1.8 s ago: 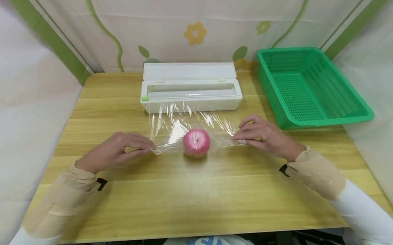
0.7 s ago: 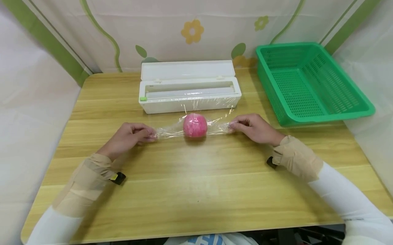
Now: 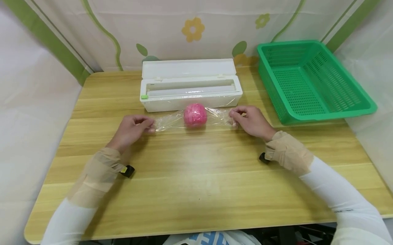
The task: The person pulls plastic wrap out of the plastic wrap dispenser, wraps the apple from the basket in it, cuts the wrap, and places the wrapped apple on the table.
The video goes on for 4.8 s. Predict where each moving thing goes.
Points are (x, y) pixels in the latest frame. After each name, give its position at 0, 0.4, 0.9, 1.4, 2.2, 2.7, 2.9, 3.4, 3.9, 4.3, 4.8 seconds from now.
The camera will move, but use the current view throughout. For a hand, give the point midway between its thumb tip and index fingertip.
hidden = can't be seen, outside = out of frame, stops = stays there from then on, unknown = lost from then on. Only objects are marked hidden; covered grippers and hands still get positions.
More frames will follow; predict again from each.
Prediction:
left hand: (152, 120) (153, 120) (152, 117) (153, 118) (155, 116) (153, 112) (149, 109) (158, 115) (159, 113) (170, 113) (173, 118)
right hand: (230, 115) (233, 113) (233, 110) (231, 114) (230, 111) (229, 105) (228, 105) (224, 108) (222, 107) (222, 111) (214, 113)

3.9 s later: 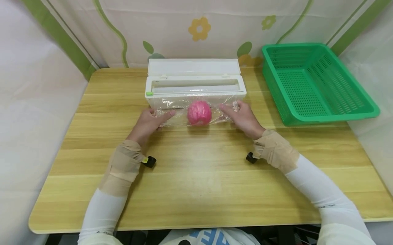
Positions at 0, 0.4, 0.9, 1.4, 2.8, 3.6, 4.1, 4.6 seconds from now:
left hand: (164, 110) (175, 111) (178, 116) (177, 115) (165, 111) (159, 113) (158, 116) (157, 118)
right hand: (226, 107) (226, 111) (218, 112) (220, 118) (231, 109) (233, 106) (235, 106) (236, 108)

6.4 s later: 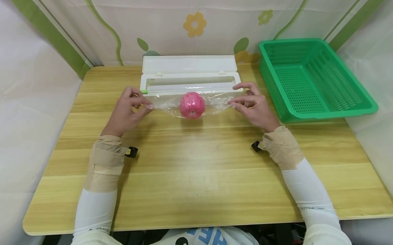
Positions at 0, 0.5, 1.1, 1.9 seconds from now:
red apple: (192, 105) (193, 98) (196, 97) hidden
right hand: (233, 103) (234, 92) (235, 91) unknown

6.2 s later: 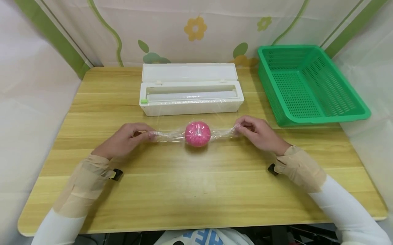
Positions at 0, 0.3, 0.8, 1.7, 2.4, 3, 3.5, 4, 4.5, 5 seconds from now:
red apple: (198, 134) (197, 129) (196, 122) (197, 121) (198, 120) (198, 124) (196, 117) stops
clear plastic wrap sheet: (195, 128) (195, 124) (194, 121) (195, 120) (195, 119) (196, 121) (194, 116) stops
left hand: (153, 137) (153, 133) (155, 125) (156, 124) (155, 123) (158, 122) (156, 118) (154, 113) (156, 108) (162, 115)
right hand: (237, 129) (235, 124) (233, 117) (234, 114) (237, 112) (237, 110) (228, 113) (229, 108) (222, 109) (223, 112)

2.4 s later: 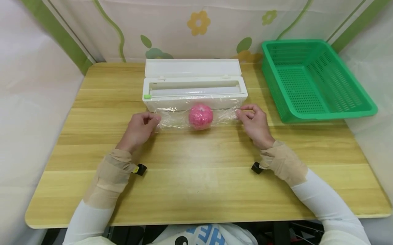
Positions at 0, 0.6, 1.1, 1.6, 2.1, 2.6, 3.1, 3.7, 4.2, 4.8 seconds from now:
left hand: (158, 119) (161, 118) (159, 114) (157, 109) (159, 104) (165, 112) (172, 115) (172, 119) (171, 115) (172, 113)
right hand: (240, 109) (241, 107) (231, 109) (232, 105) (225, 105) (226, 108) (222, 113) (222, 121) (221, 114) (219, 109)

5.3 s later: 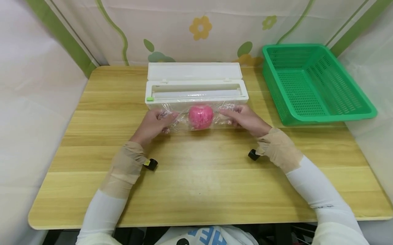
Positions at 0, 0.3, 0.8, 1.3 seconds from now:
left hand: (173, 118) (170, 122) (168, 121) (149, 110)
right hand: (225, 115) (227, 121) (231, 120) (236, 122)

